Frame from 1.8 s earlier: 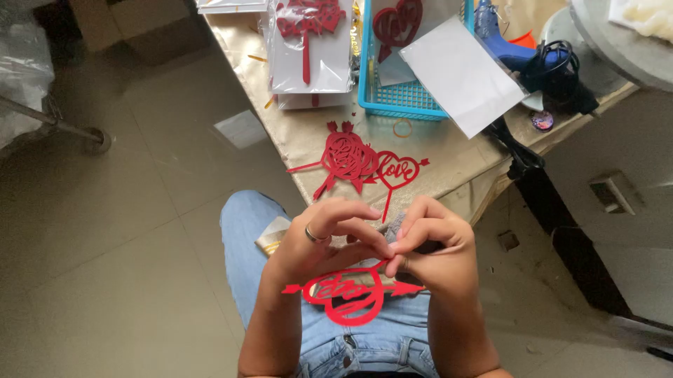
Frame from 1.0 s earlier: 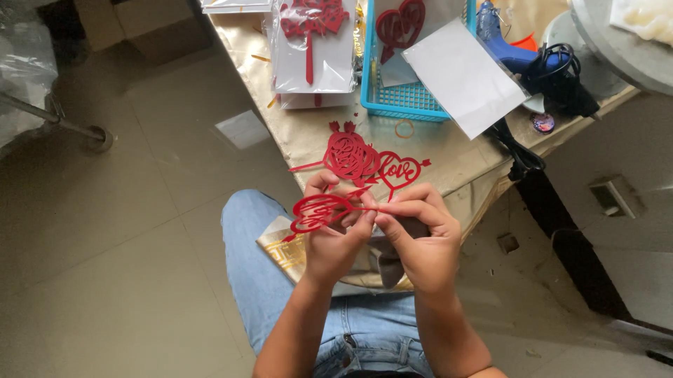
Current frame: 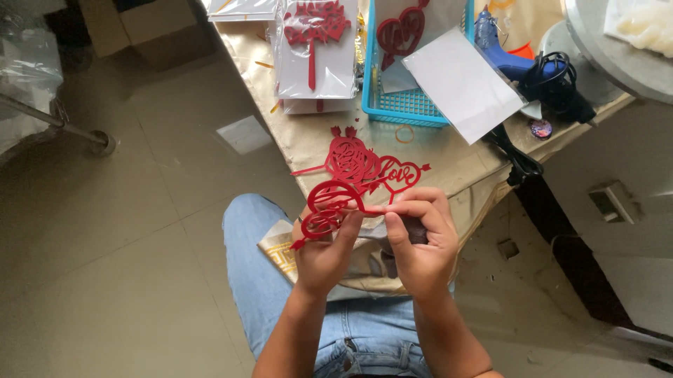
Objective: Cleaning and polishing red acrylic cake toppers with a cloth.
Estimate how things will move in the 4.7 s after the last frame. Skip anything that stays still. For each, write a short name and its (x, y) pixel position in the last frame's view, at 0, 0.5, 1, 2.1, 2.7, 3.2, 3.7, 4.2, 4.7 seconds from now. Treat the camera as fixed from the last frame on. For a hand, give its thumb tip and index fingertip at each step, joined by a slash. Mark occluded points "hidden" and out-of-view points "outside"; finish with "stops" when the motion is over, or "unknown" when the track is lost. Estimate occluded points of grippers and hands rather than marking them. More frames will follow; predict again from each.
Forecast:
red heart cake topper: (332, 211) (351, 161) (353, 155) (352, 164) (344, 178) (347, 192) (338, 187) (335, 191) (334, 191)
gray cloth: (405, 236) (383, 254) (376, 250) (378, 255) (382, 244) (392, 228) stops
left hand: (358, 215)/(350, 203) (364, 178)/(355, 151) (369, 185)/(370, 175) (366, 193)/(365, 181) (345, 193)/(338, 168) (360, 209)/(349, 183) (358, 198)/(352, 183) (356, 196)/(346, 184) (362, 199)/(347, 182)
right hand: (387, 214)/(391, 209) (382, 197)/(377, 194) (380, 193)/(372, 187) (381, 197)/(368, 192) (377, 199)/(375, 202) (383, 196)/(387, 196) (378, 199)/(382, 196) stops

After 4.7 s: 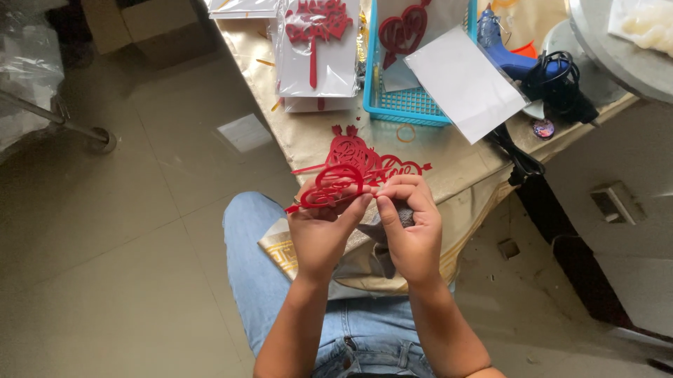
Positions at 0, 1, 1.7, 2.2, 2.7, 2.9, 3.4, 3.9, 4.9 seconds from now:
red heart cake topper: (334, 189) (328, 253) (336, 288) (325, 296) (326, 301) (329, 298) (320, 214) (311, 174) (337, 161)
left hand: (364, 197)/(348, 180) (366, 247)/(339, 237) (356, 273)/(343, 262) (353, 282)/(335, 272) (349, 286)/(337, 274) (356, 286)/(338, 271) (369, 227)/(325, 187) (358, 190)/(347, 181) (370, 183)/(324, 142)
right hand: (378, 199)/(382, 196) (383, 234)/(394, 228) (389, 243)/(420, 226) (391, 261)/(426, 253) (388, 258)/(421, 257) (390, 255)/(418, 256) (379, 227)/(391, 214) (392, 223)/(405, 195) (499, 368)/(472, 335)

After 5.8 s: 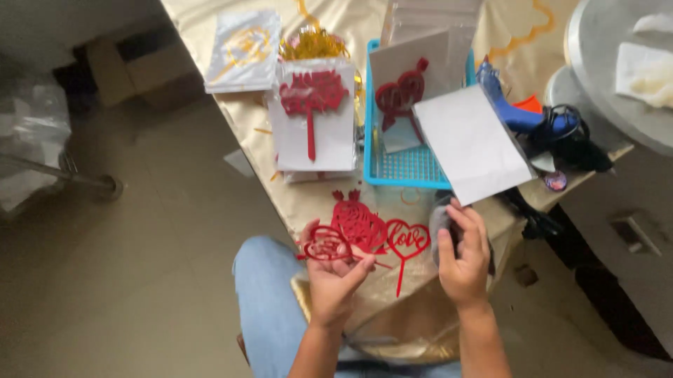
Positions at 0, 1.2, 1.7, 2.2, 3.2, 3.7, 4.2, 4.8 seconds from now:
red heart cake topper: (328, 246) (320, 215) (338, 221) (335, 220) (338, 208) (311, 226) (302, 228) (308, 226)
left hand: (369, 261)/(321, 218) (358, 232)/(338, 214) (370, 244)/(343, 202) (362, 239)/(355, 215) (354, 233)/(361, 213) (330, 243)/(293, 191) (298, 245)/(292, 180) (302, 253)/(305, 176)
right hand: (440, 230)/(448, 210) (502, 238)/(516, 227) (386, 264)/(379, 251) (379, 255)/(374, 245) (372, 261)/(377, 249) (355, 268)/(358, 258) (357, 303)/(345, 268) (363, 296)/(344, 266)

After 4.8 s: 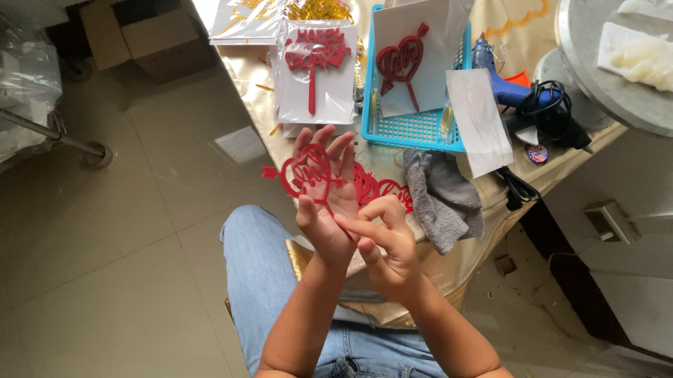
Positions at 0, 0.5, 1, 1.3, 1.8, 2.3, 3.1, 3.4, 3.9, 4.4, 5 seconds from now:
left hand: (302, 196)/(306, 129) (302, 190)/(305, 129) (305, 185)/(310, 127) (283, 188)/(306, 124) (285, 184)/(310, 126) (286, 182)/(310, 127) (304, 173)/(313, 127) (303, 176)/(315, 127) (309, 167)/(318, 134) (303, 177)/(321, 132) (313, 175)/(327, 132)
right hand: (358, 245)/(341, 219) (352, 243)/(344, 219) (351, 228)/(348, 215) (355, 225)/(343, 214) (356, 222)/(342, 212) (353, 227)/(339, 212) (348, 224)/(344, 211) (345, 216)/(345, 210) (357, 208)/(359, 203) (357, 221)/(359, 203) (352, 225)/(357, 215)

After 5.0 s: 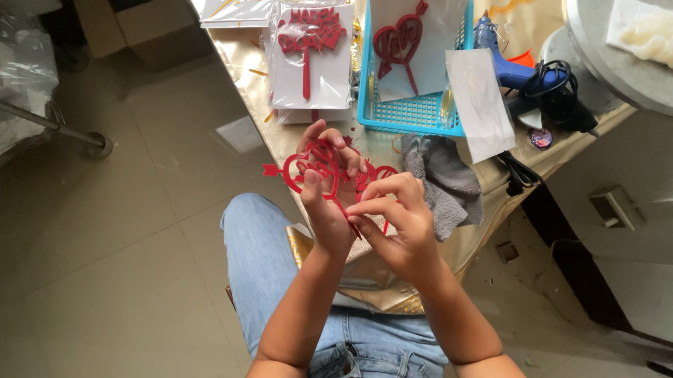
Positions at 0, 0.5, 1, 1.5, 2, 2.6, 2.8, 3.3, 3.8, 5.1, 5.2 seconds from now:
red heart cake topper: (313, 173) (315, 172) (315, 170) (328, 175) (351, 189) (353, 195) (353, 197) (342, 199) (338, 195) (352, 182) (351, 182)
left hand: (308, 169)/(323, 123) (311, 163)/(326, 125) (309, 158)/(329, 129) (317, 163)/(337, 140) (365, 202)/(361, 170) (353, 209)/(371, 166) (350, 216)/(373, 170) (316, 211)/(370, 179) (311, 201)/(364, 173) (323, 191)/(356, 154) (326, 189)/(355, 150)
right hand: (350, 219)/(355, 209) (351, 222)/(362, 212) (355, 219)/(362, 214) (361, 208)/(381, 205) (390, 188)/(408, 181) (405, 182)/(426, 179) (410, 179)/(433, 178) (442, 169)/(469, 170) (481, 179)/(510, 184) (486, 222)/(505, 217) (486, 222)/(504, 217)

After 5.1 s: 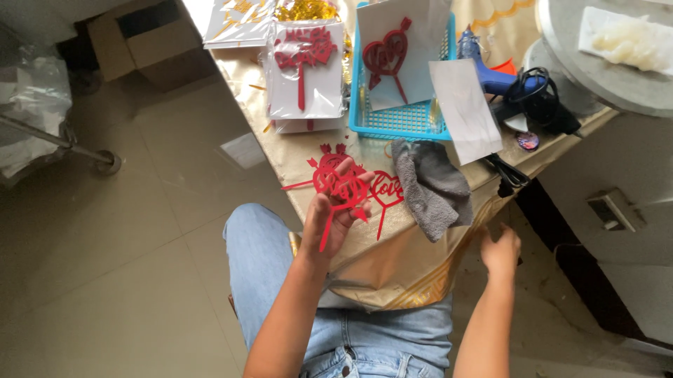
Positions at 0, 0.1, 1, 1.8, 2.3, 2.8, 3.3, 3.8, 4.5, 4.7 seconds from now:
gray cloth: (432, 188) (432, 188) (438, 165) (330, 221) (322, 212) (316, 240) (317, 248) (326, 233) (318, 251) (323, 248)
left hand: (316, 197)/(349, 162) (318, 195)/(347, 159) (323, 184)/(344, 163) (330, 178)/(363, 159) (317, 181)/(345, 158) (324, 186)/(340, 156) (315, 247)/(348, 170) (347, 194)/(368, 164) (314, 181)/(347, 154) (315, 180)/(339, 154)
right hand: (483, 226)/(502, 221) (482, 226)/(501, 221) (437, 178)/(435, 174) (367, 247)/(338, 231) (366, 218)/(365, 183) (305, 273)/(329, 195) (312, 256)/(338, 180) (333, 223)/(372, 163) (311, 247)/(327, 210) (302, 257)/(307, 226)

